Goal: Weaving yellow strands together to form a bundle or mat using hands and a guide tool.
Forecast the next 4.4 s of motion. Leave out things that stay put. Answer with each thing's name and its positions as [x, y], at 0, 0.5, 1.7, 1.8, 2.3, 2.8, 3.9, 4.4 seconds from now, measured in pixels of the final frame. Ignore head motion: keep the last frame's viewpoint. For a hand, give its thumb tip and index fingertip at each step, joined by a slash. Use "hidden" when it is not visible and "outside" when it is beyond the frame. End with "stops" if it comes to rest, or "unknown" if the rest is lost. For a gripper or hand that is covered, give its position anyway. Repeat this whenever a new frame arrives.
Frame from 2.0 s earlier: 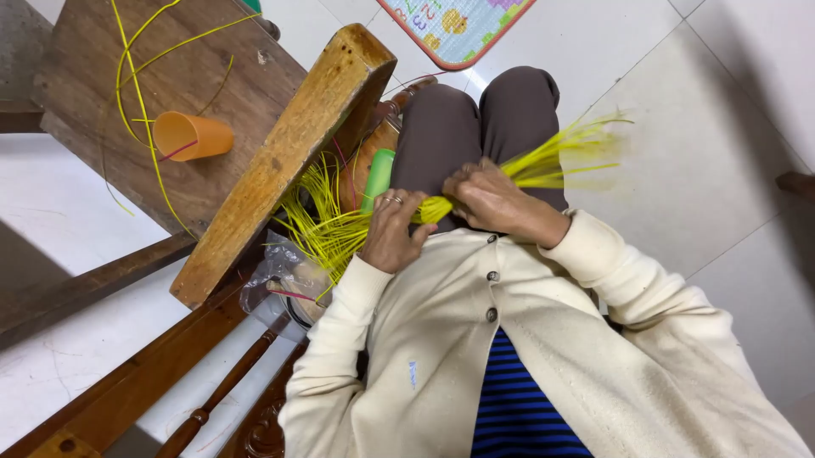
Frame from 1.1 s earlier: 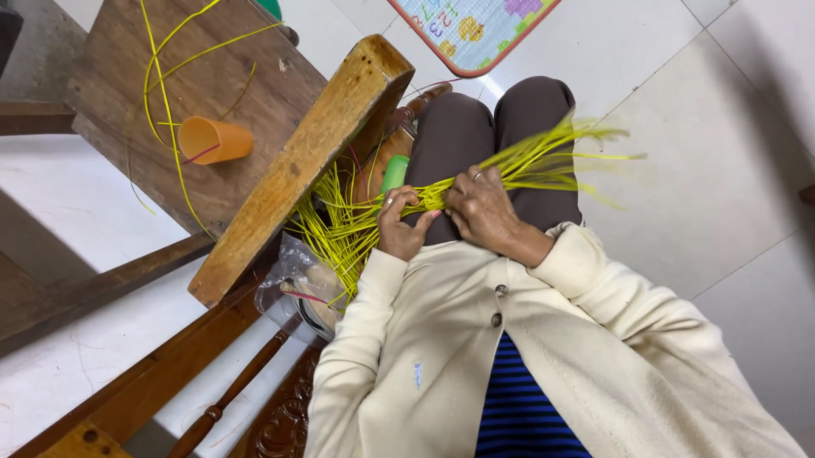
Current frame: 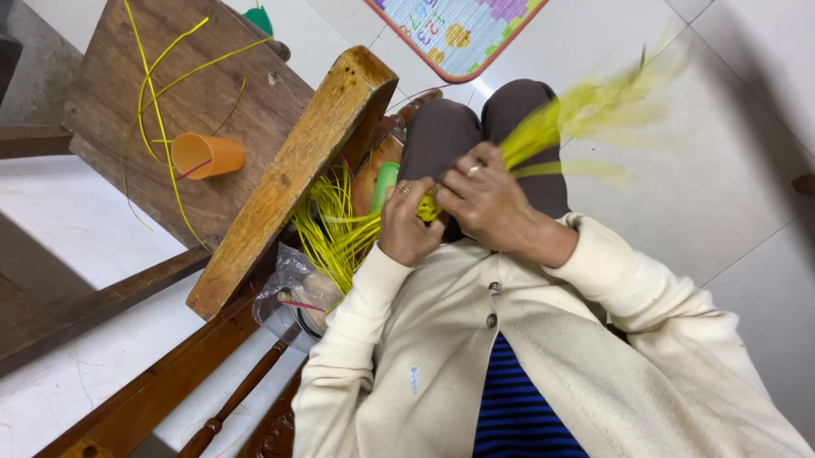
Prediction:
woven bundle of yellow strands: [430, 205] [410, 197] [429, 213] [427, 212] [424, 216] stops
left hand: [438, 217]/[436, 183] [420, 204]/[413, 174] [431, 222]/[417, 210] [429, 220]/[414, 209] [429, 226]/[416, 216] [426, 221]/[422, 221] [421, 224]/[423, 228] [430, 228]/[428, 225]
right hand: [436, 197]/[442, 198] [460, 234]/[467, 224] [447, 206]/[448, 211] [443, 206]/[443, 210] [442, 222]/[444, 224] [443, 219]/[444, 216] [413, 201]/[412, 202] [433, 231]/[435, 234]

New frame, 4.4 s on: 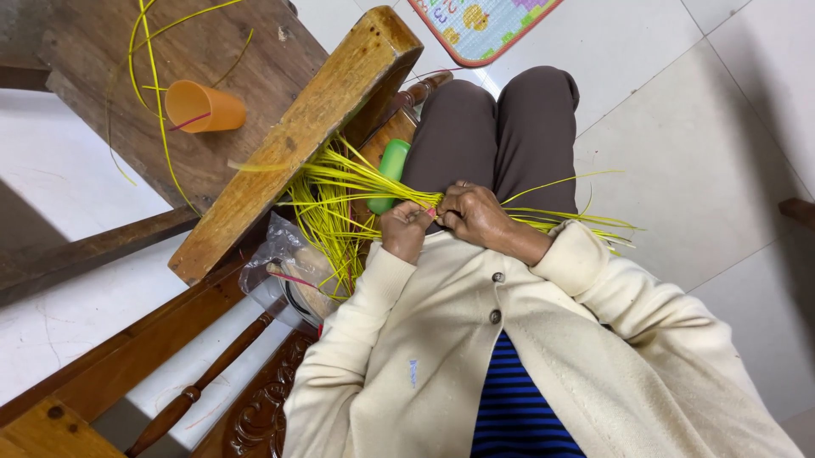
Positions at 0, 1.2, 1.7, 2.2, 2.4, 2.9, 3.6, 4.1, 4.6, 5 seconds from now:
left hand: [434, 213]/[432, 210] [434, 204]/[430, 199] [429, 214]/[431, 210] [423, 210]/[431, 206] [429, 211]/[436, 208] [427, 209]/[433, 205] [418, 207]/[422, 204] [427, 205]/[422, 199] stops
right hand: [440, 216]/[442, 219] [387, 296]/[391, 296] [424, 201]/[421, 196] [440, 210]/[445, 217] [451, 226]/[454, 228] [451, 221]/[458, 219] [424, 198]/[427, 193] [427, 204]/[424, 199] [428, 198]/[434, 200] [426, 204]/[433, 206]

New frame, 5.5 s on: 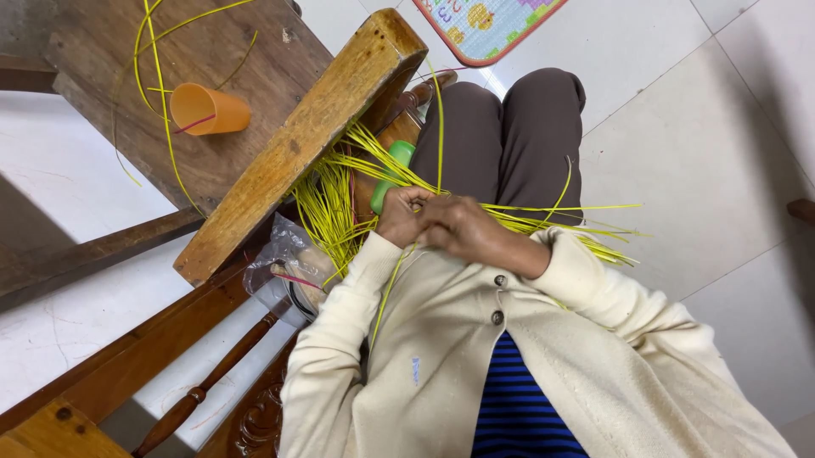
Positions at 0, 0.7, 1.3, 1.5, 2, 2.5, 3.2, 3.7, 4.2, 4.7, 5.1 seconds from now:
left hand: [445, 205]/[442, 203] [434, 207]/[439, 204] [429, 206]/[436, 208] [429, 206]/[436, 208] [426, 208]/[432, 210] [426, 207]/[435, 202] [435, 201]/[441, 197] [432, 207]/[426, 208] [425, 205]/[429, 206] stops
right hand: [417, 237]/[421, 235] [445, 215]/[453, 216] [436, 178]/[435, 175] [430, 193]/[431, 192] [428, 202]/[436, 198] [455, 208]/[451, 210] [450, 209]/[456, 210] [422, 193]/[423, 198] [435, 199]/[439, 200] [443, 203]/[440, 199] [426, 197]/[426, 203]

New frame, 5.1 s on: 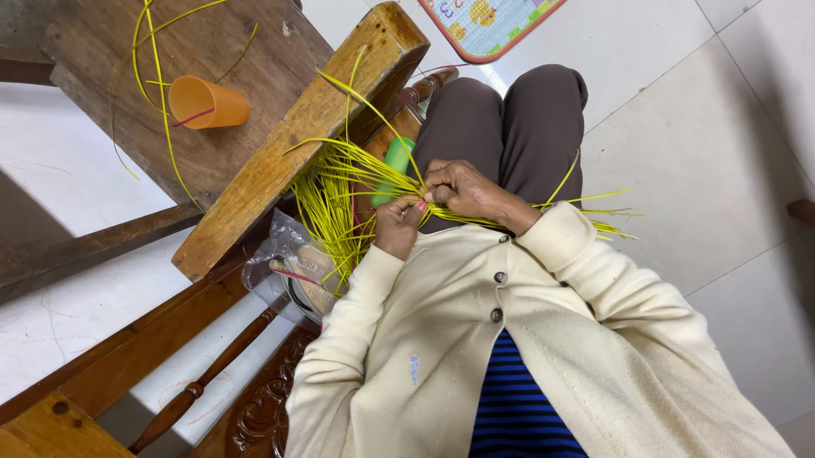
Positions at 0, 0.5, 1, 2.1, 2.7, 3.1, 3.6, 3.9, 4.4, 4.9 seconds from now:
woven bundle of yellow strands: [429, 202] [433, 209] [432, 205] [433, 201] [434, 199] [436, 200] [437, 201] [439, 194] [429, 189] [441, 190]
left hand: [422, 202]/[426, 198] [434, 210]/[430, 205] [420, 209]/[426, 206] [427, 200]/[427, 197] [432, 208]/[431, 209] [427, 203]/[433, 201] [434, 203]/[438, 210] [427, 191]/[433, 198] [439, 191]/[443, 191] [440, 193]/[441, 201]
right hand: [427, 194]/[427, 199] [420, 170]/[417, 174] [433, 205]/[435, 201] [434, 185]/[437, 190] [433, 187]/[438, 191] [436, 185]/[434, 184] [436, 225]/[447, 230] [510, 236]/[497, 240] [418, 185]/[416, 180] [446, 167]/[447, 170]

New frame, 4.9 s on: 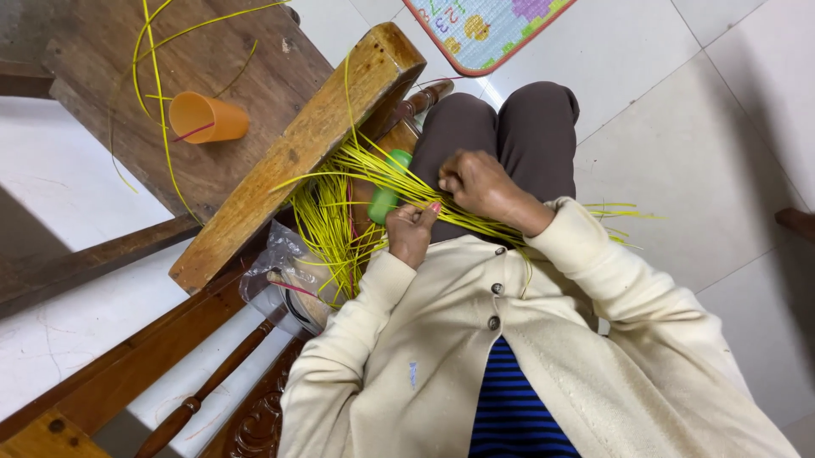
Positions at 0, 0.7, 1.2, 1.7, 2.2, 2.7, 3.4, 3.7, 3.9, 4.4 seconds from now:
left hand: [437, 206]/[438, 214] [439, 210]/[439, 215] [428, 181]/[429, 189] [424, 197]/[430, 205] [432, 199]/[433, 206] [433, 199]/[437, 204] [421, 208]/[424, 209] [425, 208]/[429, 210] [432, 206]/[429, 205] [430, 200]/[431, 199]
right hand: [442, 182]/[443, 185] [487, 171]/[488, 169] [445, 214]/[459, 214] [447, 205]/[445, 205] [452, 198]/[457, 200] [449, 222]/[459, 221] [426, 210]/[429, 207] [434, 204]/[438, 202] [444, 200]/[436, 181] [448, 192]/[456, 191]

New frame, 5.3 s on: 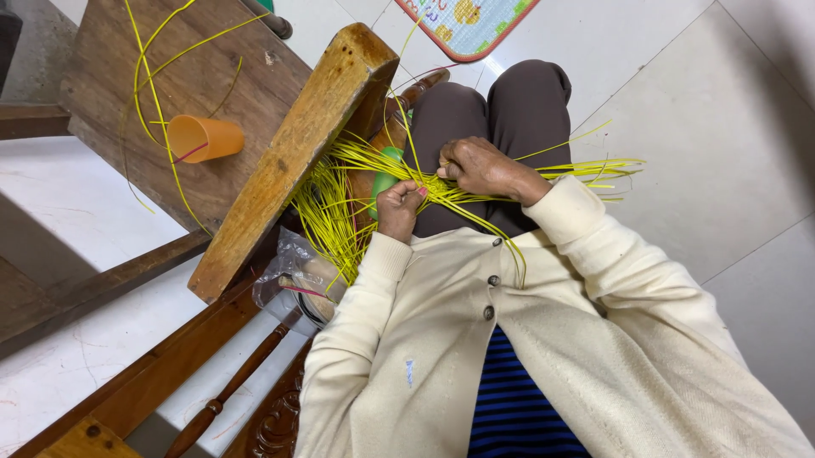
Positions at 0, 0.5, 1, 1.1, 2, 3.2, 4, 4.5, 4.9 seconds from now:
woven bundle of yellow strands: [433, 188] [431, 189] [418, 217] [418, 214] [408, 215] stops
bunch of loose yellow strands: [327, 221] [327, 221] [327, 221] [327, 221] [322, 205] [336, 232] [342, 237] stops
left hand: [425, 189]/[425, 185] [431, 189]/[431, 191] [437, 197]/[440, 201] [437, 196]/[441, 200] [335, 184]/[314, 204] [349, 244]/[340, 233] [339, 250]/[338, 232] [341, 255]/[343, 234] [338, 259]/[344, 236]
right hand: [438, 171]/[452, 174] [439, 206]/[453, 198] [441, 227]/[451, 186] [475, 227]/[480, 204] [634, 135]/[631, 114] [348, 205]/[351, 203] [365, 214]/[364, 213] [359, 213]/[360, 214] [372, 225]/[369, 224]

